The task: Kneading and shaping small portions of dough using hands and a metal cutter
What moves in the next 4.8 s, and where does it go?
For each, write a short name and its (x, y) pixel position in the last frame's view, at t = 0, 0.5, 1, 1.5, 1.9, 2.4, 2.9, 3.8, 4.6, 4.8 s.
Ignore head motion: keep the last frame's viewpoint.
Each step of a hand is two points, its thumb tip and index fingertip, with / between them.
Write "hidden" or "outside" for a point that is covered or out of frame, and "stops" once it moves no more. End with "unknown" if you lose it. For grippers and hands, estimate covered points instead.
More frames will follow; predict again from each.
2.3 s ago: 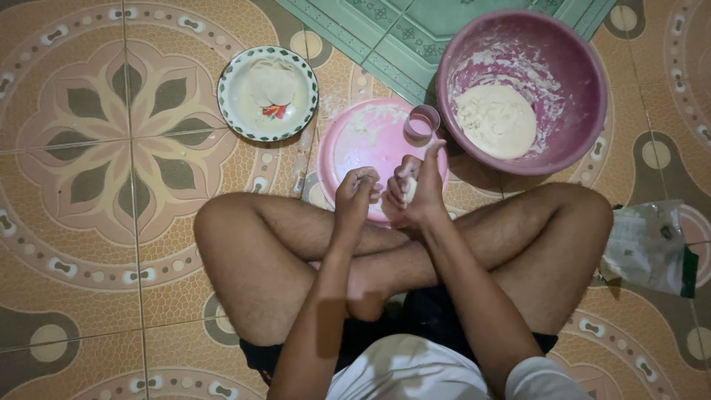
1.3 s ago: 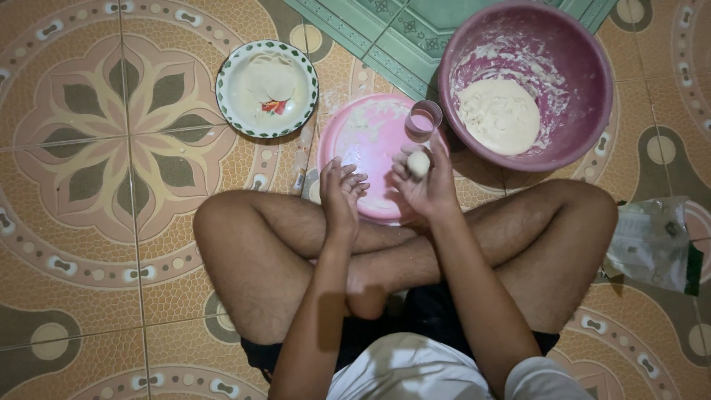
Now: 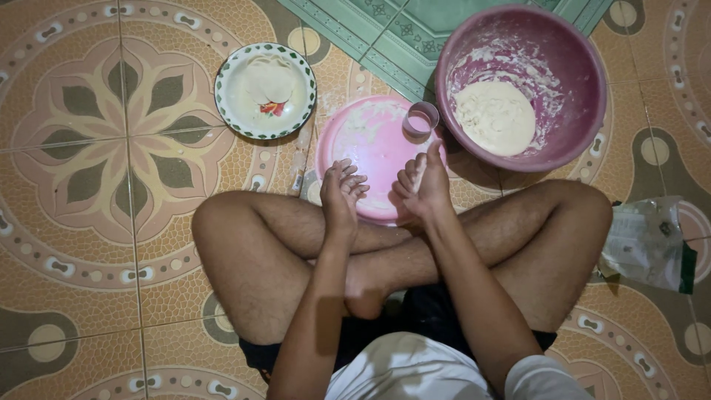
small piece of white dough: (419, 172) (411, 173) (415, 175) (413, 169) (403, 165) (378, 168) (380, 171) (377, 171) (388, 177) (384, 180)
left hand: (335, 163)/(348, 162) (337, 165)/(345, 163) (340, 165)/(346, 162) (345, 165)/(349, 162) (359, 169)/(359, 166) (375, 176)/(377, 173) (375, 182)/(376, 177) (386, 182)/(383, 174) (384, 182)/(384, 177) (376, 180)/(377, 174)
right hand: (443, 139)/(423, 169) (440, 136)/(408, 153) (451, 140)/(417, 159) (443, 135)/(412, 155) (436, 139)/(411, 152) (387, 168)/(381, 171) (386, 172)/(384, 172) (390, 173)/(389, 172) (393, 175)/(393, 175) (386, 184)/(388, 179)

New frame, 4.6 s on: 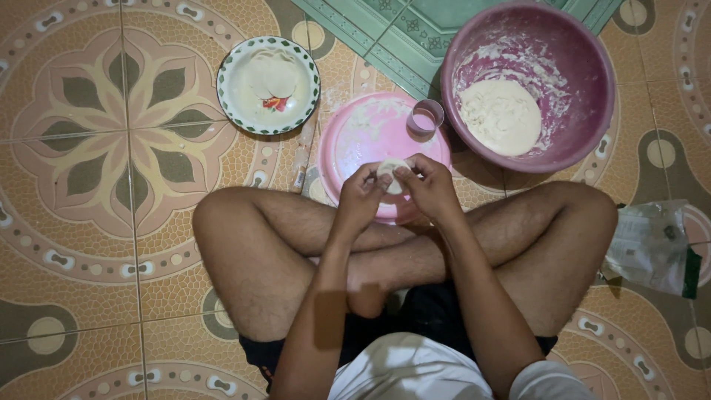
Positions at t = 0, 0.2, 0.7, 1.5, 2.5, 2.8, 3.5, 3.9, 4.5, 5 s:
left hand: (389, 179)/(389, 174) (380, 177)/(382, 171) (378, 176)/(376, 166) (378, 175)/(372, 171) (385, 183)/(381, 179) (382, 179)/(379, 173) (385, 180)/(379, 166) (389, 184)/(389, 177) (393, 190)/(390, 184) (373, 169)/(378, 167)
right hand: (397, 172)/(397, 173) (391, 181)/(392, 177) (396, 178)/(395, 162) (387, 186)/(387, 179) (391, 177)/(388, 172) (390, 181)/(386, 173) (395, 175)/(392, 171) (395, 169)/(395, 165) (401, 165)/(399, 162) (390, 177)/(387, 165)

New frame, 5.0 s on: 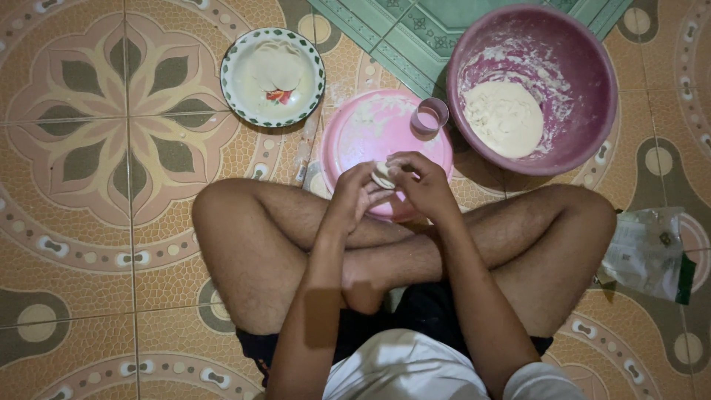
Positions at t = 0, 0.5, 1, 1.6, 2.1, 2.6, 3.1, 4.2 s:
small piece of white dough: (383, 174) (389, 167) (384, 161) (382, 167) (392, 163) (394, 163) (386, 171) (385, 162)
left hand: (376, 165)/(381, 163) (385, 173)/(383, 164) (382, 168)/(380, 165) (381, 170)/(381, 169) (387, 176)/(385, 164) (390, 180)/(389, 167) (377, 173)/(379, 161) (383, 167)/(382, 161)

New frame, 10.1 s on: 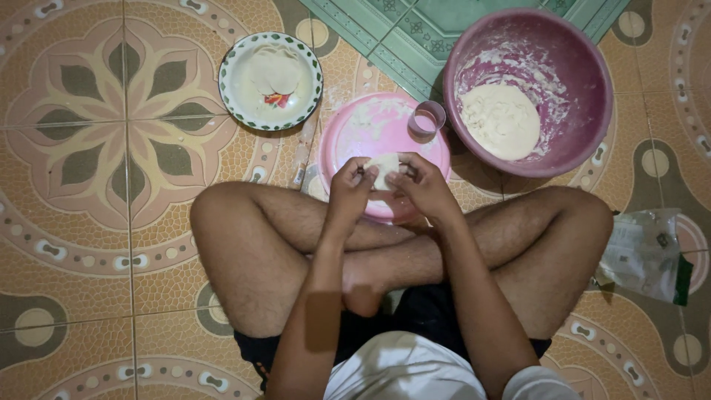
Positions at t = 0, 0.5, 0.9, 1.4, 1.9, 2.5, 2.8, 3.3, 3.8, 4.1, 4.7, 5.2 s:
left hand: (378, 173)/(376, 161) (375, 175)/(369, 158) (369, 168)/(372, 161) (379, 174)/(373, 164) (378, 170)/(361, 154) (378, 176)/(375, 162) (384, 184)/(383, 162) (378, 184)/(379, 165) (380, 177)/(376, 164) (382, 176)/(377, 163) (378, 173)/(378, 165) (389, 180)/(383, 168)
right hand: (392, 175)/(393, 162) (395, 173)/(395, 158) (392, 176)/(395, 156) (392, 177)/(394, 164) (391, 178)/(390, 171) (390, 178)/(386, 175) (394, 173)/(395, 158) (390, 176)/(391, 160) (387, 178)/(385, 165) (391, 176)/(391, 168) (390, 174)/(390, 173) (394, 169)/(392, 167)

